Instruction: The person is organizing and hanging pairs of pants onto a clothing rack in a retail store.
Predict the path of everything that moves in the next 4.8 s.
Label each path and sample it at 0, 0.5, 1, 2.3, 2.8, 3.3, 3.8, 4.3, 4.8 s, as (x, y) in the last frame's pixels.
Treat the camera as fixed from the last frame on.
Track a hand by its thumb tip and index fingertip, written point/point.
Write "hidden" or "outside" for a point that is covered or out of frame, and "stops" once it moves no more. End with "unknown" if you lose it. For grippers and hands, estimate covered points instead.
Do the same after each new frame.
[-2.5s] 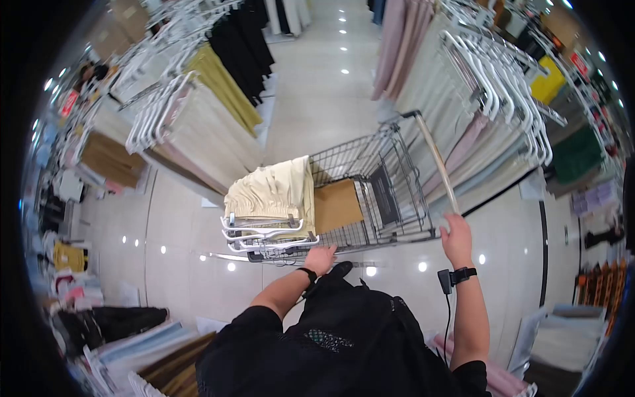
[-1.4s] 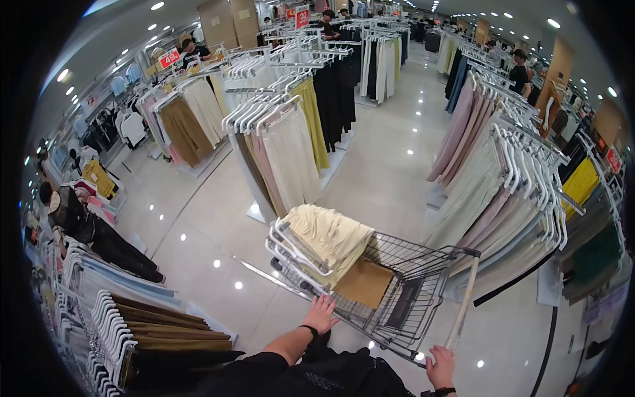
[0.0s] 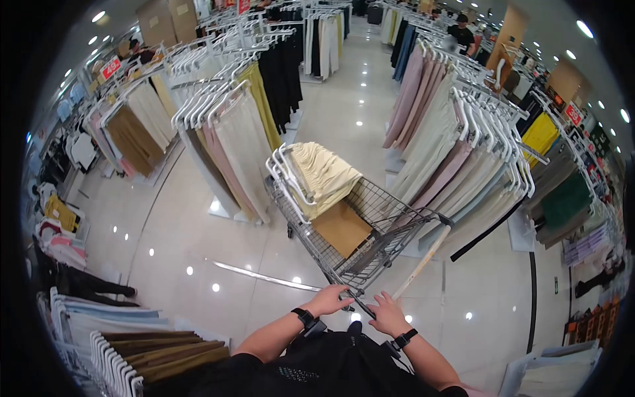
metal wire shopping cart: (349, 228) (341, 222) (333, 207) (335, 113) (331, 91) (335, 77) (338, 66) (333, 56) (330, 50)
cream pants on a white hanger: (317, 177) (315, 170) (317, 157) (340, 84) (334, 69) (338, 58) (337, 49) (332, 41) (328, 37)
left hand: (352, 301)/(348, 288) (337, 290)/(325, 279) (327, 267)/(318, 270) (303, 138)/(298, 146) (311, 109)/(306, 117) (318, 91)/(313, 98) (323, 79)/(318, 85) (322, 66)/(318, 70) (324, 58)/(320, 63)
right hand: (371, 324)/(368, 307) (390, 289)/(389, 266) (394, 262)/(394, 261) (346, 152)/(350, 153) (346, 123)/(348, 124) (350, 99)/(349, 99) (353, 82)/(351, 82) (347, 69)/(346, 70) (346, 61)/(345, 62)

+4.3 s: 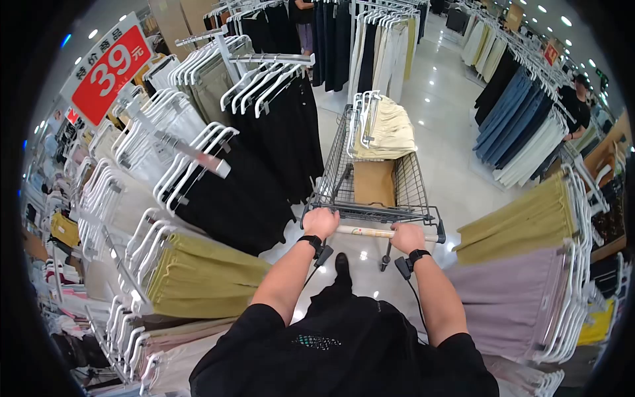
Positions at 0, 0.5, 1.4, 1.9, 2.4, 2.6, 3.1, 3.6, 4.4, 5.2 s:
metal wire shopping cart: (375, 179) (380, 131) (378, 95) (363, 80) (335, 65) (328, 62) (314, 57) (296, 56) (246, 70) (206, 89)
cream pants on a white hanger: (384, 127) (383, 89) (364, 63) (346, 54) (321, 45) (314, 43) (297, 42) (276, 44) (225, 65) (184, 91)
left hand: (338, 214)/(328, 221) (357, 163)/(347, 173) (374, 125)/(372, 134) (361, 105)/(359, 113) (335, 83)/(333, 90) (332, 78)/(331, 84) (320, 71)/(320, 78) (306, 68)/(307, 73) (263, 73)/(265, 78) (228, 86)/(232, 89)
right hand: (395, 236)/(393, 229) (406, 180)/(405, 178) (413, 121)/(409, 121) (397, 101)/(393, 101) (370, 81)/(367, 80) (364, 75)/(361, 74) (346, 65)/(342, 65) (325, 59)/(322, 61) (279, 65)/(276, 67) (232, 77)/(230, 79)

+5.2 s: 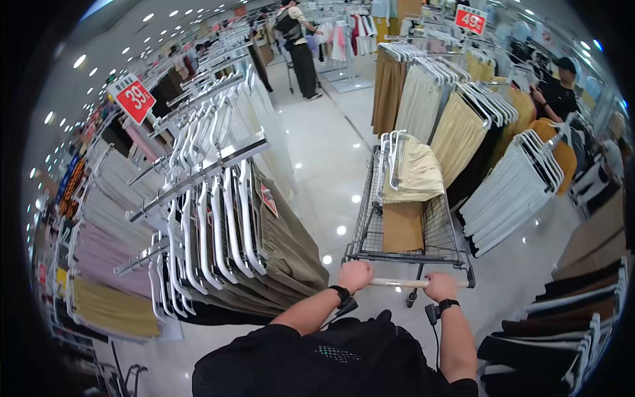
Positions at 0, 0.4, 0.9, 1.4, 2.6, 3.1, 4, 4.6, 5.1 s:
metal wire shopping cart: (407, 220) (404, 173) (373, 120) (358, 95) (326, 75) (315, 72) (307, 79) (297, 76) (291, 80)
cream pants on a white hanger: (412, 171) (395, 138) (366, 105) (349, 88) (313, 77) (300, 76) (285, 87) (281, 84) (278, 87)
left hand: (372, 267)/(363, 272) (369, 226)/(363, 234) (360, 172)/(357, 180) (351, 140)/(348, 147) (332, 106)/(332, 112) (327, 98)/(327, 102) (344, 148)/(342, 152) (289, 126)/(292, 129) (269, 55)/(259, 56)
right hand: (428, 284)/(428, 278) (426, 234)/(422, 231) (410, 178)/(407, 176) (393, 138)/(390, 138) (358, 99)/(355, 101) (347, 92)/(345, 94) (334, 79)/(330, 80) (321, 92)/(318, 89) (322, 89)/(321, 86)

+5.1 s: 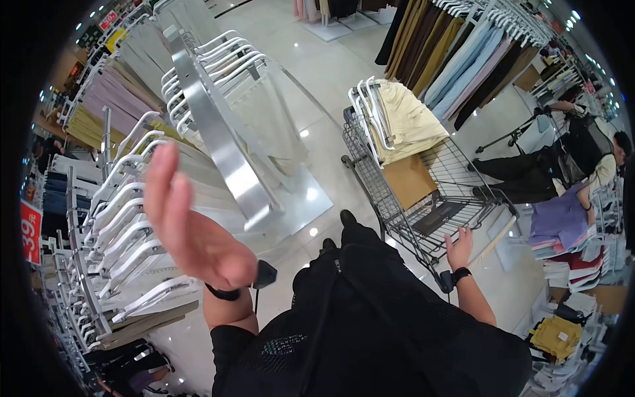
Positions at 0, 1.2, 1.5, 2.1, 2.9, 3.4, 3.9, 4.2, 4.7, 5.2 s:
metal wire shopping cart: (417, 184) (400, 143) stops
cream pants on a white hanger: (407, 121) (399, 98) (399, 98) (389, 108) (399, 61) (403, 27) (374, 36) (311, 78) (241, 102) (202, 159)
left hand: (234, 270)/(174, 169) (267, 248)/(233, 168) (265, 241)/(211, 161) (261, 240)/(207, 163) (269, 192)/(223, 135) (259, 229)/(219, 152) (280, 229)/(223, 145) (215, 194)/(200, 154) (252, 175)/(263, 174) (208, 193)/(204, 193)
right hand: (448, 237)/(460, 227) (439, 210)/(449, 212) (405, 151)/(406, 146) (380, 122)/(379, 122) (426, 77)/(423, 81) (436, 12)/(425, 3) outside (329, 1)/outside (254, 165)/(248, 163) (275, 152)/(271, 144)

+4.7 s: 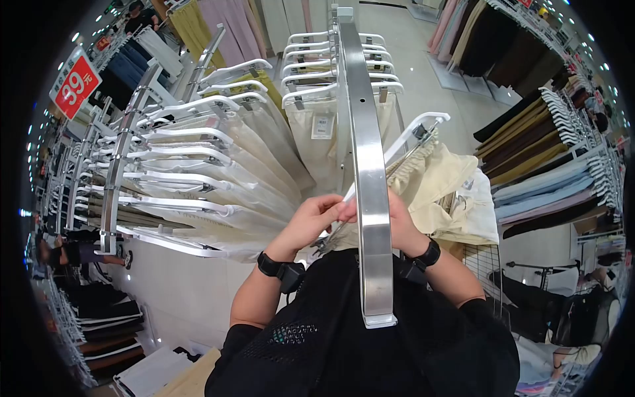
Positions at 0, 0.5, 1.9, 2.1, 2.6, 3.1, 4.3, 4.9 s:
cream pants on a white hanger: (417, 184) (337, 193) (359, 210) (356, 193) (352, 196) (345, 193) (358, 190) (337, 149)
left hand: (346, 206)/(352, 207) (293, 192)/(289, 189) (297, 212)/(294, 207) (300, 208)/(296, 202) (296, 224)/(293, 211) (290, 221)/(285, 219) (304, 176)/(296, 159) (297, 221)/(293, 208)
right hand: (359, 206)/(355, 199) (374, 194)/(374, 183) (391, 193)/(390, 174) (381, 223)/(385, 199) (347, 202)/(343, 193) (340, 215)/(336, 210) (463, 139)/(452, 138) (433, 96)/(423, 97)

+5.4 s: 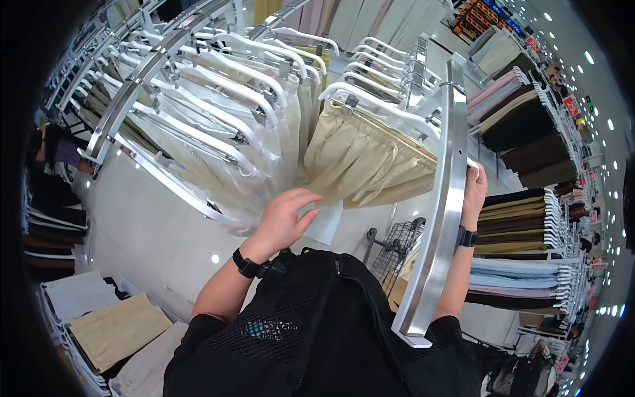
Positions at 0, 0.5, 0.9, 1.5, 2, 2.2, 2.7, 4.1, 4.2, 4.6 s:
white pants on a white hanger: (463, 264) (463, 264) (463, 264) (463, 264) (471, 254) (469, 253) (477, 254) (484, 258) (489, 258) (520, 263)
left hand: (317, 211)/(318, 199) (384, 306)/(399, 226) (409, 363)/(428, 297) (422, 343)/(435, 295) (402, 355)/(441, 284) (440, 341)/(475, 275) (444, 349)/(472, 277) (406, 353)/(440, 274) (407, 353)/(440, 273) (409, 355)/(452, 275)
right hand: (474, 168)/(463, 162) (464, 197)/(455, 189) (431, 242)/(432, 238) (432, 258)/(439, 258) (419, 249)/(427, 250) (421, 245)/(426, 246) (417, 255)/(424, 248) (430, 246)/(426, 255) (436, 245)/(431, 254) (479, 254)/(470, 258)

